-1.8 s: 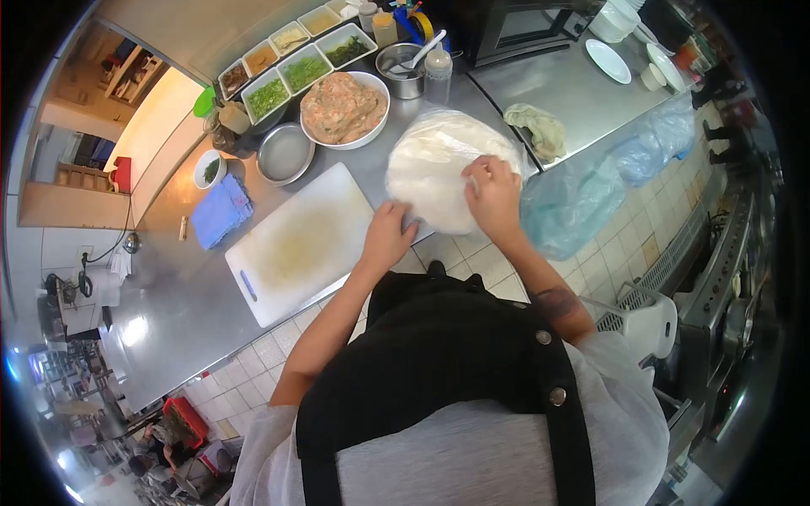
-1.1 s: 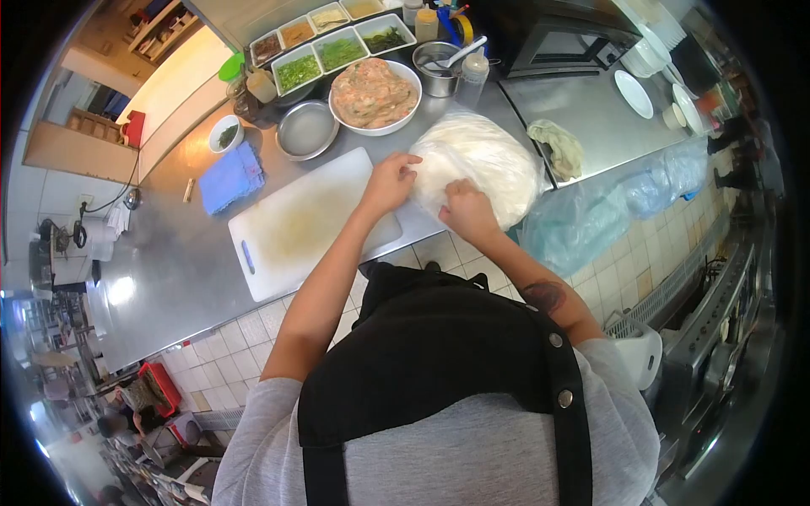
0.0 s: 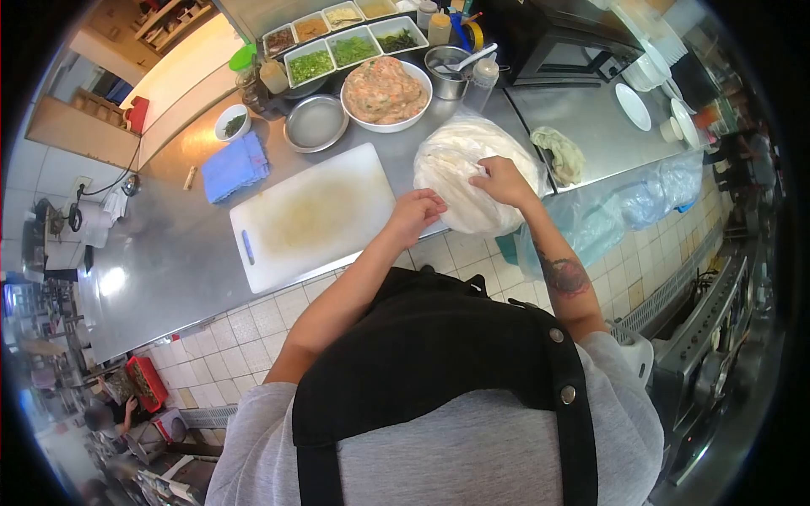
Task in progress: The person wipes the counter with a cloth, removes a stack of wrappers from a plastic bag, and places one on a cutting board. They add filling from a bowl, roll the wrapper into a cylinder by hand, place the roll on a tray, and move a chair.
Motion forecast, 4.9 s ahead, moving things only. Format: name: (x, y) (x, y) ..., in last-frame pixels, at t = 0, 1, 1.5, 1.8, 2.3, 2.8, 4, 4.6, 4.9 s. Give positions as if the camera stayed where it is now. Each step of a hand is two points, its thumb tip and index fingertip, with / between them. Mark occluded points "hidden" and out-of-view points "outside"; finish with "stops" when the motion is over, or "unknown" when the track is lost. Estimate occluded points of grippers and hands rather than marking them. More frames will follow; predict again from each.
stack of round white wrappers: (473, 175) (457, 181) (338, 232) (397, 205) (286, 234) (346, 219) (465, 179) (476, 176) (473, 178)
clear plastic wrapper bag: (478, 172) (470, 246) stops
pale yellow cloth: (558, 154) (558, 154) (558, 154) (558, 154) (517, 127) (556, 257) (565, 159) stops
left hand: (433, 203)/(435, 191) (407, 176)/(436, 173) (304, 228)/(334, 222) (359, 198)/(387, 197) (275, 270)/(302, 268) (323, 232)/(348, 235) (428, 158)/(426, 142) (429, 151)/(424, 154) (449, 154)/(451, 155)
right hand: (471, 183)/(478, 169) (419, 239)/(416, 219) (443, 171)/(437, 155) (471, 170)/(461, 158) (530, 138)/(525, 122) (556, 244)/(551, 242) (502, 175)/(517, 164) (464, 203)/(473, 181) (450, 176)/(462, 171)

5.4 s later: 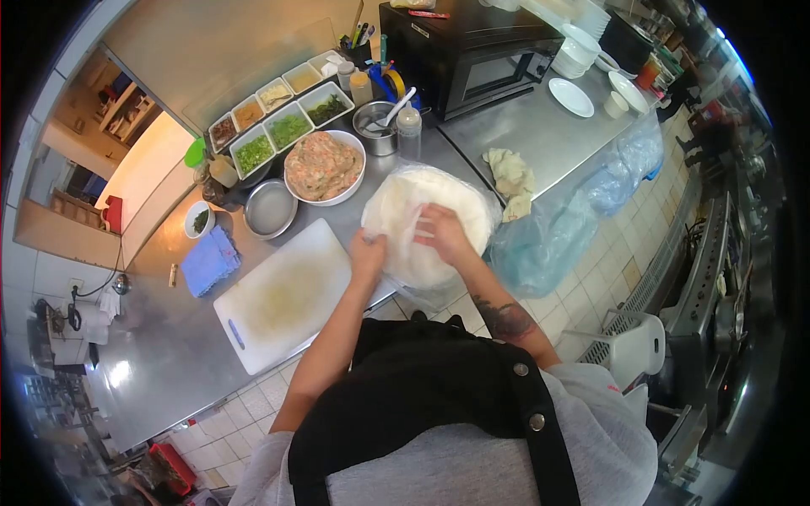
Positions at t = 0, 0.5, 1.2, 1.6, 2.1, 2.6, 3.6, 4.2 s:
single thin round wrapper: (400, 218) (462, 195) (462, 216) (319, 327) (300, 298) stops
left hand: (389, 235)/(380, 233) (432, 229)/(435, 214) (364, 186)/(408, 190) (277, 310)/(289, 287) (252, 310)/(250, 302) (260, 344)/(262, 338) (270, 327)/(257, 303) (268, 350)/(253, 325)
right hand: (425, 206)/(414, 208) (459, 162)/(453, 166) (476, 152)/(452, 167) (343, 315)/(339, 318) (316, 269)/(316, 260) (327, 271)/(317, 270) (330, 290)/(316, 277) (277, 237)/(277, 233)

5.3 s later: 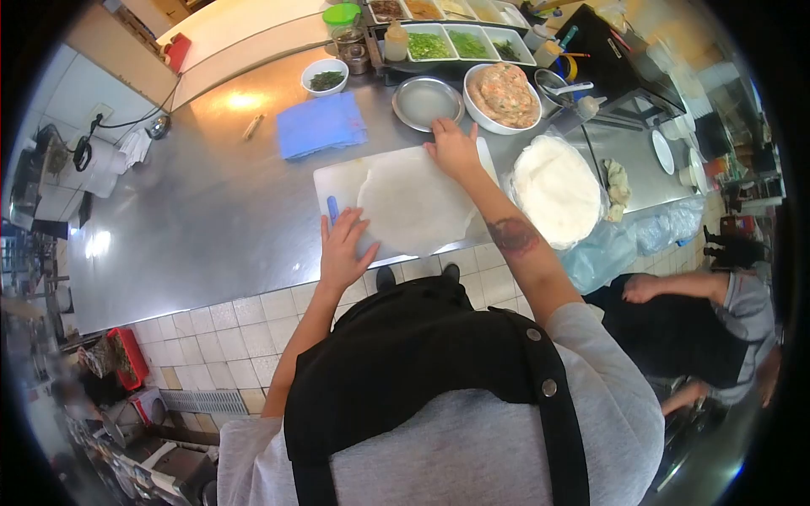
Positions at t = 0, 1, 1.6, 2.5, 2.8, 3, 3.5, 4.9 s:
portion of pink minced filling: hidden hidden hidden hidden hidden (507, 95) (539, 83) (431, 212)
left hand: (375, 247)/(367, 222) (370, 242)/(362, 223) (370, 241)/(350, 216) (367, 238)/(355, 217) (360, 228)/(350, 213) (360, 228)/(350, 214) (360, 230)/(351, 216) (411, 241)/(414, 218)
right hand: (429, 144)/(436, 122) (406, 142)/(416, 120) (381, 222)/(364, 189) (493, 117)/(511, 90) (495, 104)/(492, 92) (499, 103)/(496, 95) (540, 67)/(541, 65) (523, 108)/(539, 97)

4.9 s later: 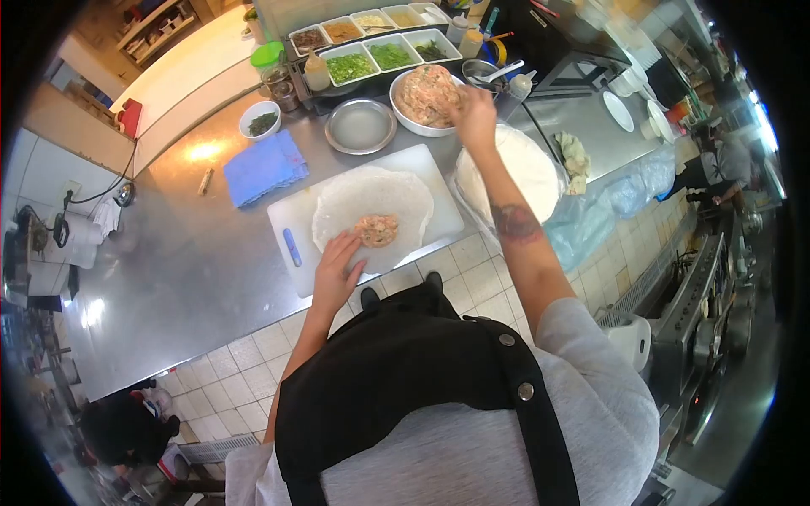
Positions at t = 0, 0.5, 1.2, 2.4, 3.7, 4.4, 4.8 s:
portion of pink minced filling: (376, 230) (376, 230) (377, 234) (367, 242) (362, 242) stops
left hand: (362, 263)/(360, 240) (341, 266)/(332, 245) (374, 254)/(371, 214) (360, 253)/(357, 239) (355, 258)/(349, 237) (353, 254)/(355, 237) (362, 259)/(354, 234)
right hand: (447, 105)/(461, 89) (464, 98)/(466, 91) (384, 250)/(379, 227) (373, 246)/(373, 234) (369, 249)/(370, 240) (366, 251)/(362, 238) (375, 250)/(370, 236)

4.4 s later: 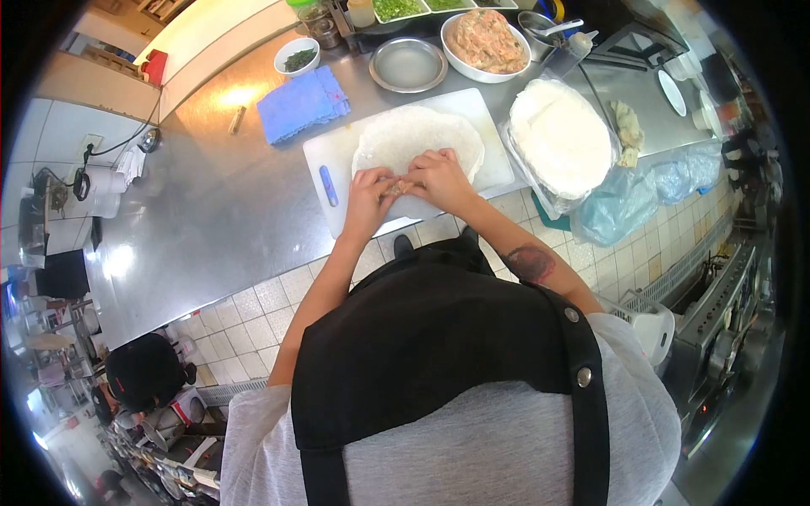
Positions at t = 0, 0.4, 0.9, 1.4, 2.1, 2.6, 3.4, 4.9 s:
portion of pink minced filling: (402, 187) (404, 186) (416, 183) (431, 176) (436, 178) (440, 178) (453, 176) (442, 174)
left hand: (395, 197)/(398, 179) (405, 202)/(398, 175) (409, 193)/(409, 180) (424, 188)/(426, 172) (428, 197)/(430, 187) (440, 184)/(439, 170) (453, 181)/(453, 169) (425, 183)/(418, 180)
right hand: (409, 194)/(405, 180) (419, 194)/(414, 179) (427, 191)/(424, 180) (439, 186)/(439, 172) (446, 182)/(438, 172) (452, 178)/(451, 170) (467, 181)/(460, 165) (465, 177)/(461, 165)

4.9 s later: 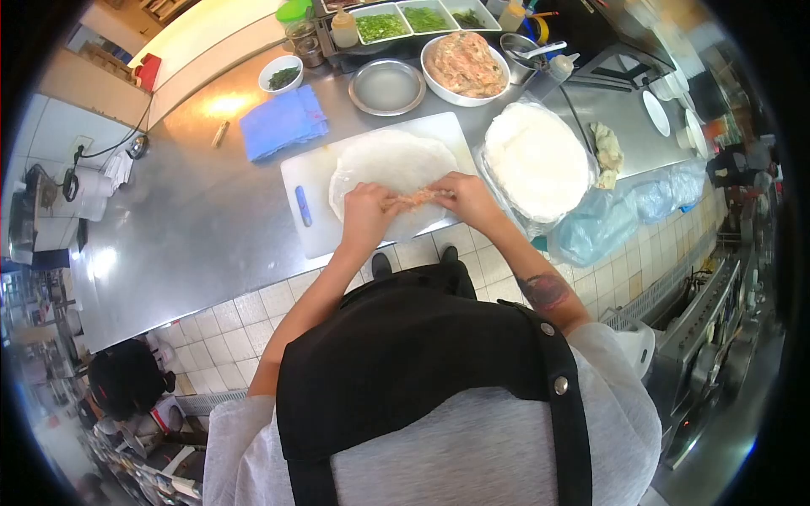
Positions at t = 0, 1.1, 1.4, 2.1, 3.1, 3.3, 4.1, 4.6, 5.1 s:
portion of pink minced filling: (413, 199) (412, 202) (418, 198) (413, 200) (403, 202) (402, 202) (404, 202) (402, 202) (396, 206)
left hand: (396, 207)/(389, 203) (405, 214)/(403, 199) (408, 209)/(406, 198) (415, 212)/(417, 196) (366, 219)/(367, 208) (366, 219)/(367, 208) (385, 216)/(384, 204) (427, 203)/(429, 191) (433, 202)/(441, 187)
right hand: (436, 201)/(432, 189) (428, 208)/(415, 186) (433, 206)/(424, 186) (427, 200)/(428, 193) (446, 202)/(435, 183) (438, 209)/(428, 187) (427, 199)/(426, 187) (454, 189)/(453, 179) (447, 198)/(442, 181)

